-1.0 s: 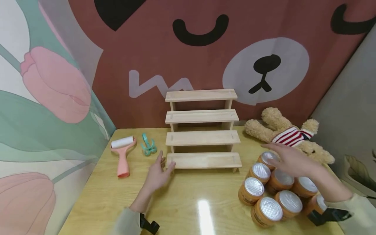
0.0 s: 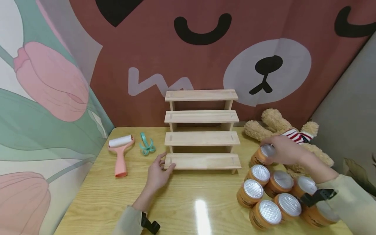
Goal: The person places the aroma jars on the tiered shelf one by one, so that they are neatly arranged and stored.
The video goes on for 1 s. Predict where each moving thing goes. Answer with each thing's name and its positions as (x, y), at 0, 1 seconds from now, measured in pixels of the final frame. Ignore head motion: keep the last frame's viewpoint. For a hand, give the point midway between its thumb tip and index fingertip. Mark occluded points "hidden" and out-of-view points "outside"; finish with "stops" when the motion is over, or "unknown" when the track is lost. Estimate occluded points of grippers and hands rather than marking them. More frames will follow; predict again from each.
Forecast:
orange aroma jar with silver lid: (263, 155) (243, 108)
right hand: (264, 155) (244, 101)

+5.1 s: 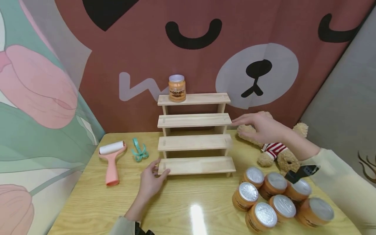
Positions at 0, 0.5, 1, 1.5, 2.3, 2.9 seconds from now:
orange aroma jar with silver lid: (252, 178) (252, 178) (252, 177) (250, 172) (239, 140) (225, 115)
right hand: (236, 129) (246, 161) (250, 179) (250, 172) (240, 136) (226, 109)

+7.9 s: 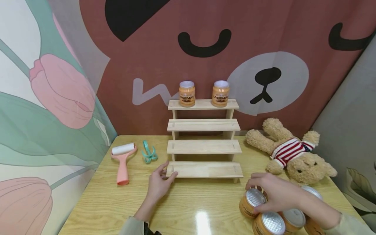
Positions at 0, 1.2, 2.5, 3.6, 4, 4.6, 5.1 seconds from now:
orange aroma jar with silver lid: (253, 202) (253, 160) (216, 122) (191, 116) (190, 116) stops
right hand: (250, 202) (253, 156) (216, 115) (189, 111) (188, 111) (187, 110) (191, 109)

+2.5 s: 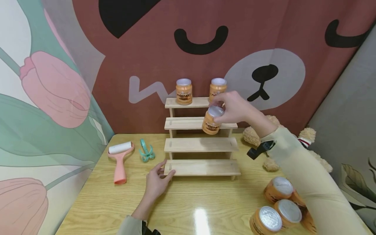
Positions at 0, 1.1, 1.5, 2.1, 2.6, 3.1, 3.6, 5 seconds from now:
orange aroma jar with silver lid: (213, 120) (188, 114) (187, 114) stops
right hand: (214, 113) (186, 109) (185, 109) (184, 109) (188, 107) (217, 110) (248, 123) (272, 180)

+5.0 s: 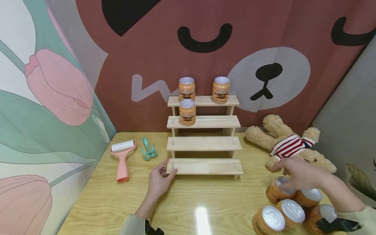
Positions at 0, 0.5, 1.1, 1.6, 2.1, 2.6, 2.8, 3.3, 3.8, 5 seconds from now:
orange aroma jar with silver lid: (280, 190) (279, 189) (268, 169) (255, 149) (243, 133) (233, 119) (229, 114) (225, 112) stops
right hand: (275, 180) (277, 187) (266, 164) (254, 144) (247, 125) (235, 111) (230, 107) (225, 104) (225, 104) (242, 102)

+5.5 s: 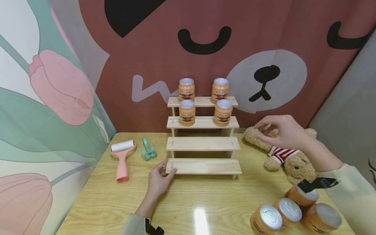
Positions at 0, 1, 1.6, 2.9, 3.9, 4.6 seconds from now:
orange aroma jar with silver lid: (266, 220) (266, 220) (266, 219) (249, 160) (225, 146) (202, 138)
right hand: (257, 135) (263, 206) (265, 221) (250, 156) (226, 141) (201, 134)

